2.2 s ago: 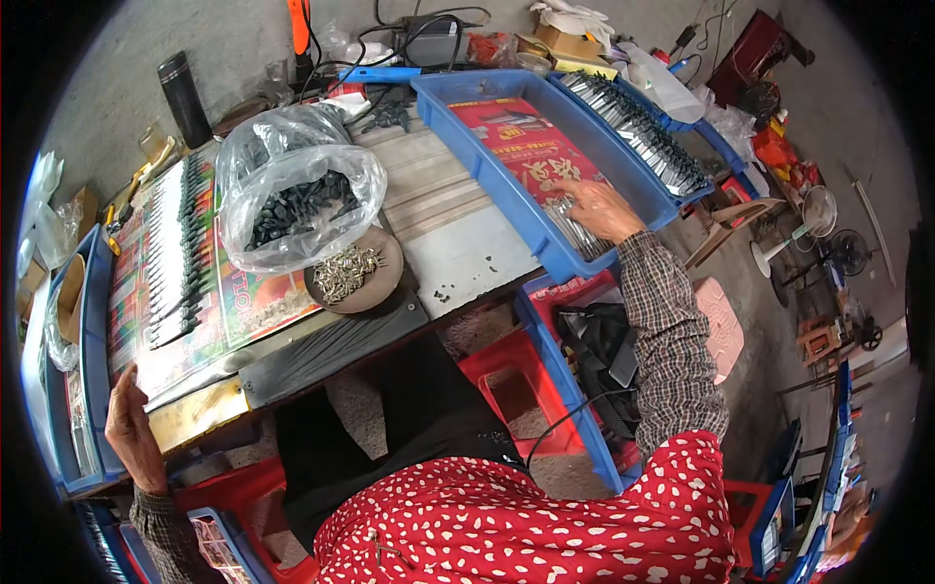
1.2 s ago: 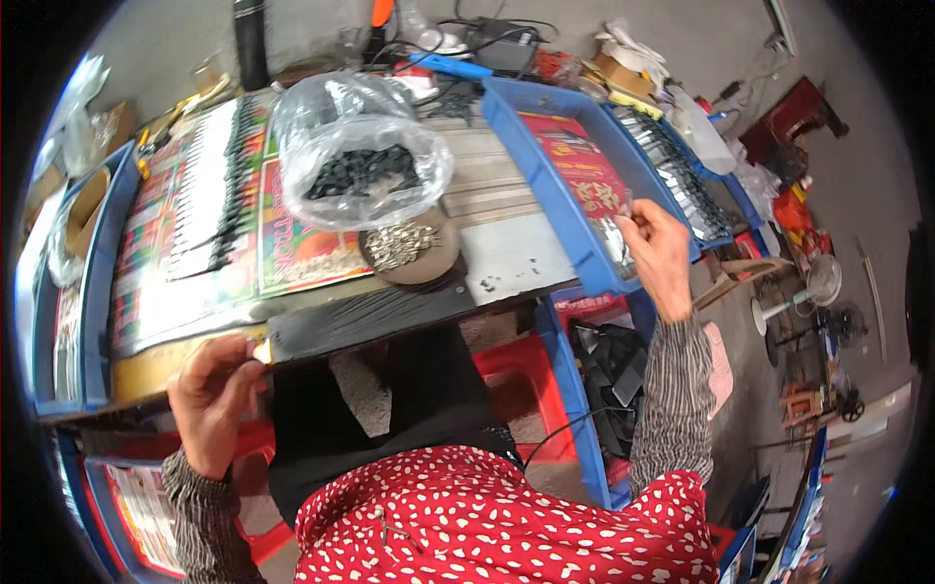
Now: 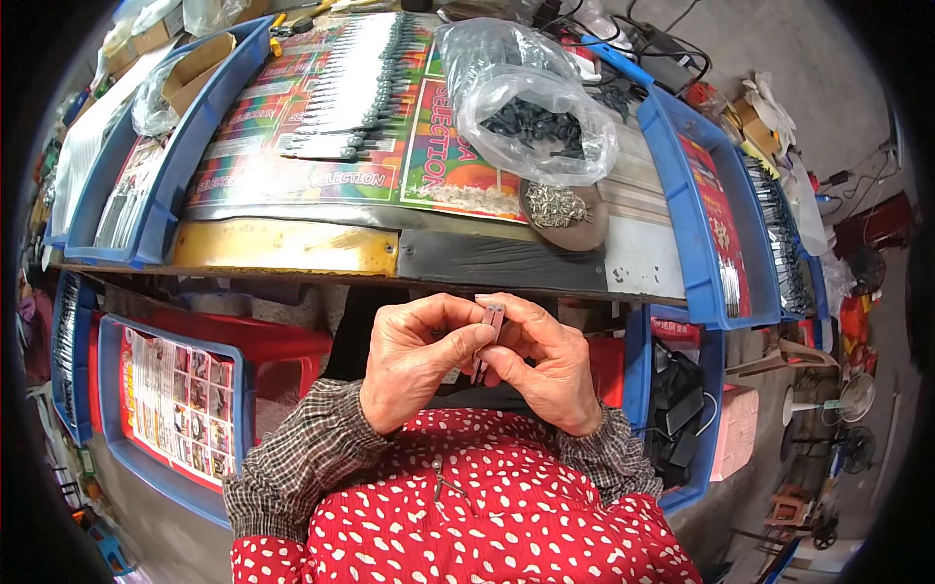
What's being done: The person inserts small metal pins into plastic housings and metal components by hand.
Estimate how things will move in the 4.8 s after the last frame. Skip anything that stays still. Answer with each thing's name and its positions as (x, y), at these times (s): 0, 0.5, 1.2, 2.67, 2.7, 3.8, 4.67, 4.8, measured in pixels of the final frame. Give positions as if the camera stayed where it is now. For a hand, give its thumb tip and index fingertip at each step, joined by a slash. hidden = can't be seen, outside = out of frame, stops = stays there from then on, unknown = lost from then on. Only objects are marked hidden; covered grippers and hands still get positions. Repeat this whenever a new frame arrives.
flat metal strip: (482, 333) (486, 336) (485, 335) (462, 312) (463, 311) (436, 303) (446, 312) (456, 316)
flat metal strip: (492, 334) (495, 337) (493, 336) (463, 306) (463, 305) (437, 297) (446, 306) (456, 311)
dark plastic housing: hidden hidden hidden hidden hidden hidden (556, 207) (527, 275)
left hand: (487, 327)/(490, 323) (487, 329)/(492, 324) (486, 330)/(490, 322) (459, 319)/(465, 296) (458, 318)/(463, 295) (433, 313)/(437, 288) (441, 318)/(447, 294) (452, 321)/(459, 297)
right hand: (486, 351)/(483, 293) (487, 353)/(485, 294) (485, 353)/(484, 294) (560, 220)/(560, 209) (569, 204)/(568, 196) (551, 141)/(542, 124) (554, 217)/(557, 189) (527, 286)/(525, 256)

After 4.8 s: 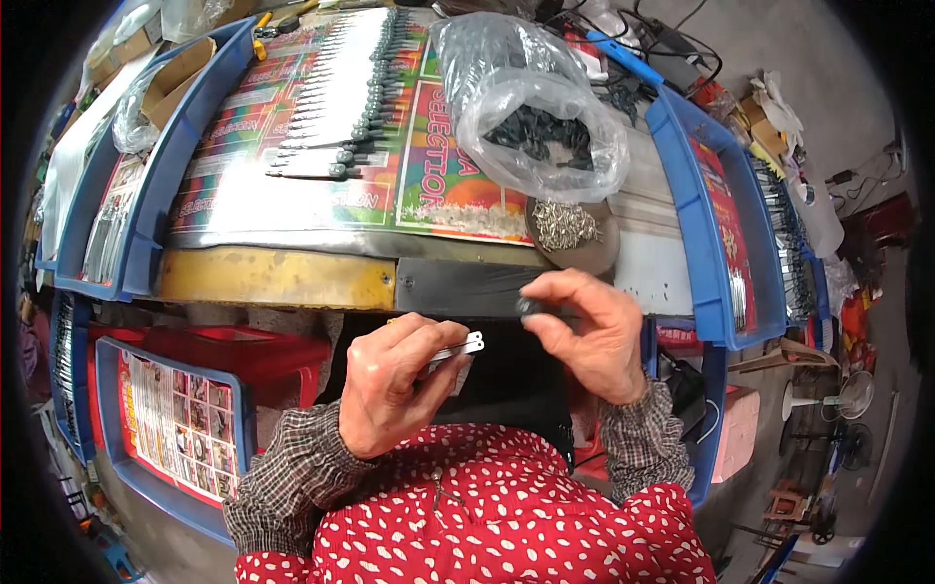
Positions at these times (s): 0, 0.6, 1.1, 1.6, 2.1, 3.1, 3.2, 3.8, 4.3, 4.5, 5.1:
flat metal strip: (457, 352) (476, 376) (465, 387) (472, 394) (475, 391) (447, 356) (446, 356) (449, 364) (454, 372) (463, 378) hidden
flat metal strip: (457, 346) (476, 371) (465, 383) (472, 390) (475, 387) (447, 351) (446, 352) (449, 360) (454, 368) (463, 374) hidden
dark plastic housing: (532, 307) (511, 360) (494, 374) (488, 388) (491, 384) (470, 346) (469, 347) (473, 353) (479, 361) (489, 368) (489, 373)
small metal pin: hidden hidden hidden hidden hidden hidden hidden (569, 273) (558, 303) (503, 359) (489, 365)
left hand: (453, 355)/(460, 333) (472, 381)/(480, 360) (468, 389)/(475, 369) (471, 398)/(476, 380) (474, 394)/(479, 374) (450, 357)/(456, 337) (450, 357)/(456, 337) (452, 364)/(459, 347) (460, 374)/(465, 354) (469, 380)/(474, 359) (474, 390)/(478, 369)
right hand: (532, 318)/(530, 286) (512, 370)/(508, 343) (500, 381)/(491, 360) (495, 391)/(486, 374) (497, 388)/(489, 371) (556, 276)/(578, 243) (555, 277)/(578, 244) (569, 279)/(579, 266) (563, 307)/(569, 299) (513, 358)/(520, 349) (497, 369)/(504, 360)

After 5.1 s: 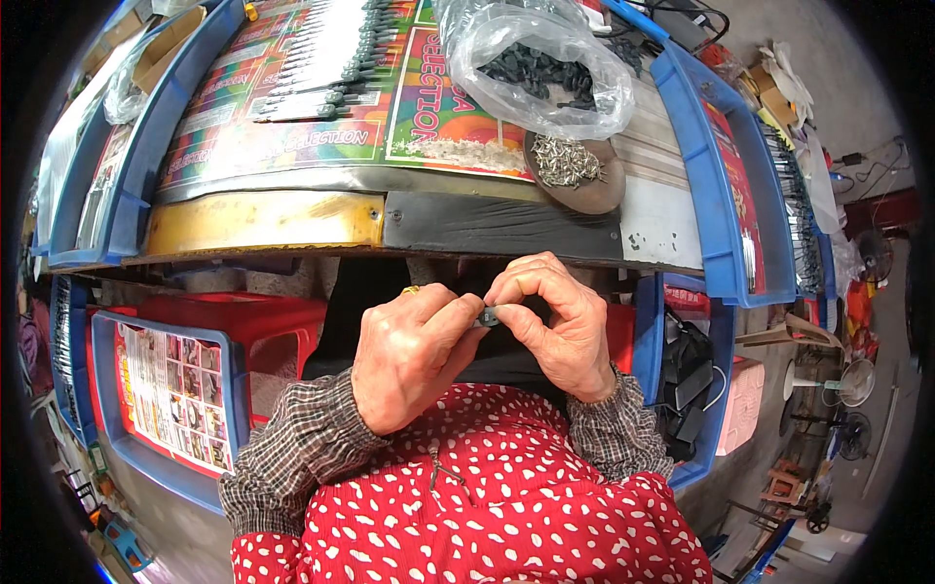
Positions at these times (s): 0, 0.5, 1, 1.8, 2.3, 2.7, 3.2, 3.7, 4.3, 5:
flat metal strip: hidden hidden hidden hidden hidden (448, 307) (458, 315) hidden hidden (299, 114)
flat metal strip: hidden hidden hidden hidden hidden (449, 302) (459, 311) hidden hidden (300, 112)
dark plastic housing: (488, 315) (484, 312) (483, 301) (482, 284) (474, 283) (476, 295) (482, 302) (474, 302) (401, 207) (329, 114)
small metal pin: hidden hidden hidden hidden (543, 193) (537, 227) (488, 299) hidden hidden hidden
left hand: (471, 335)/(475, 310) (465, 327)/(473, 306) (474, 321)/(490, 296) (456, 302)/(465, 276) (448, 303)/(456, 276) (457, 313)/(457, 288) (462, 319)/(467, 294) (452, 319)/(464, 290) (461, 308)/(469, 289) (300, 125)/(310, 100)
right hand: (496, 312)/(503, 301) (492, 315)/(498, 299) (500, 305)/(504, 296) (548, 209)/(555, 180) (548, 201)/(555, 189) (541, 233)/(553, 228) (496, 307)/(504, 294) (489, 322)/(486, 298) (483, 291)/(475, 288) (512, 245)/(513, 225)

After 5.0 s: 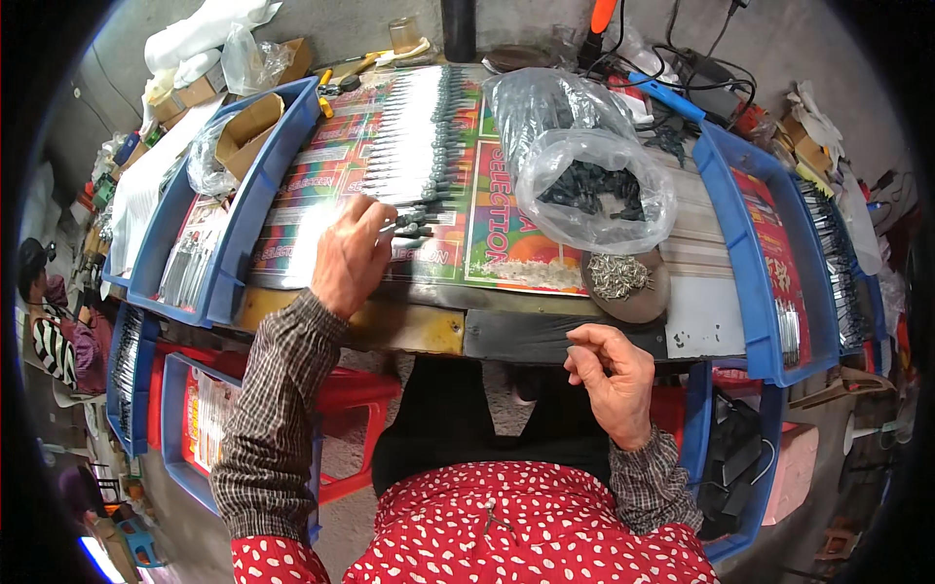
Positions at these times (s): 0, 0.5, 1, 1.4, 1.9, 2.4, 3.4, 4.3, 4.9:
flat metal strip: hidden hidden hidden hidden hidden hidden (201, 262) (354, 326) (538, 382)
flat metal strip: hidden hidden hidden hidden hidden hidden hidden (795, 305) (620, 393)
left hand: (385, 236)/(394, 215) (406, 216)/(415, 200) (373, 236)/(386, 219) (220, 238)/(222, 228) (213, 265)/(225, 243) (188, 251)/(197, 239) (212, 229)/(211, 209) (382, 319)/(386, 303) (540, 396)/(539, 385)
right hand: (569, 350)/(571, 333) (574, 352)/(573, 337) (579, 348)/(575, 336) (587, 338)/(582, 333) (583, 341)/(581, 339) (584, 367)/(588, 360) (773, 317)/(769, 298) (795, 306)/(798, 302) (612, 395)/(610, 395)

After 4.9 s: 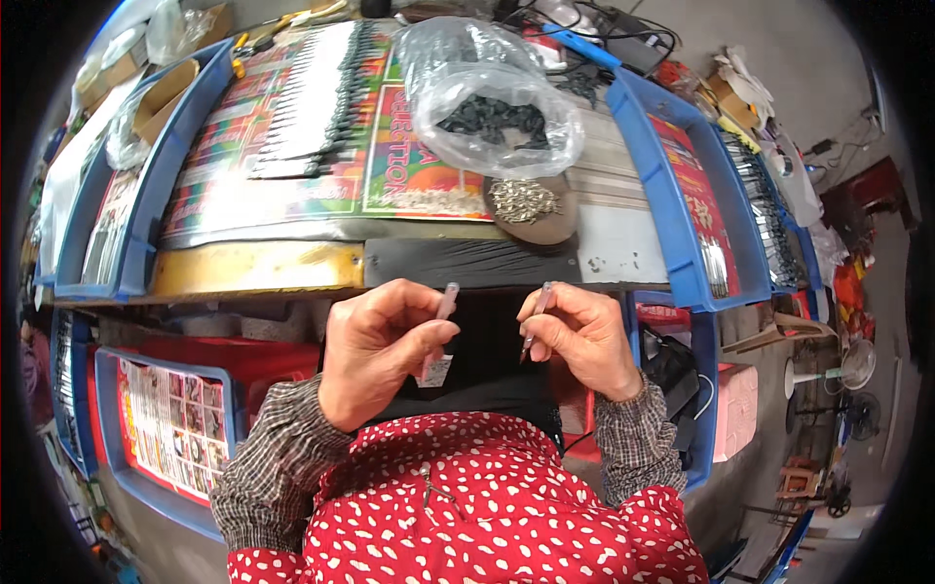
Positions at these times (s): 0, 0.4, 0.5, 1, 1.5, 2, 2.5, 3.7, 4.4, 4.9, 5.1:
flat metal strip: (444, 310) (451, 338) (447, 336) (459, 338) (460, 341) (460, 340) (458, 338) (462, 316) (475, 317) (476, 319) (481, 324)
flat metal strip: (536, 318) (483, 338) (479, 339) (468, 339) (468, 342) (469, 341) (467, 339) (466, 317) (478, 317) (479, 319) (484, 323)
left hand: (449, 324)/(446, 312) (457, 337)/(457, 330) (456, 334)/(456, 330) (459, 336)/(465, 333) (459, 340)/(467, 335) (459, 340)/(468, 335) (458, 336)/(464, 333) (460, 336)/(449, 312) (464, 327)/(461, 318) (457, 328)/(455, 315) (466, 334)/(467, 323)
right hand: (528, 320)/(526, 322) (466, 351)/(468, 335) (462, 352)/(462, 324) (457, 357)/(457, 306) (455, 363)/(456, 308) (456, 361)/(456, 308) (453, 358)/(455, 305) (468, 330)/(471, 321) (483, 334)/(488, 325) stops

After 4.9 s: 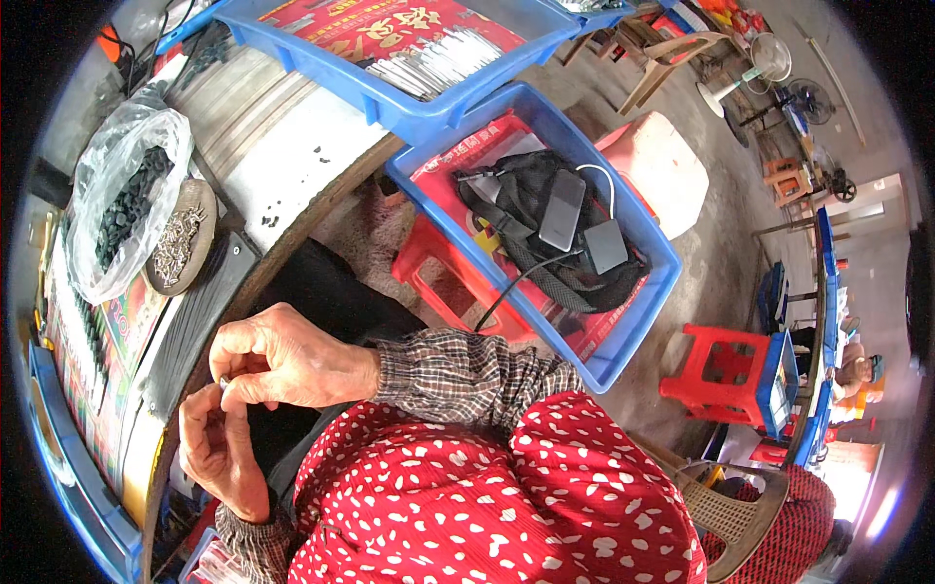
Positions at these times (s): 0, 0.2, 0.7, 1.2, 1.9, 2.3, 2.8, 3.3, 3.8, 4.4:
flat metal strip: (224, 384) (229, 384) (222, 409) (209, 409) (210, 416) (216, 419) (234, 424) (243, 425) (252, 426) (267, 428)
flat metal strip: (226, 381) (232, 381) (220, 402) (206, 404) (207, 411) (212, 414) (231, 420) (239, 421) (250, 423) (265, 425)
dark plastic housing: hidden hidden hidden hidden hidden (174, 271) (235, 374) (244, 390) (255, 409) (269, 415)
left hand: (226, 400)/(218, 390) (236, 397)/(226, 390) (236, 410)/(214, 397) (214, 414)/(196, 405) (217, 421)/(199, 413) (225, 426)/(202, 416) (244, 428)/(219, 420) (250, 431)/(228, 421) (261, 431)/(239, 419) (279, 434)/(252, 419)
right hand: (228, 399)/(233, 383) (232, 394)/(234, 380) (222, 382)/(210, 367) (156, 198)/(160, 191) (165, 175)/(165, 169) (182, 285)/(160, 276) (242, 381)/(224, 364) (249, 392)/(234, 380) (259, 406)/(246, 397) (274, 416)/(263, 404)

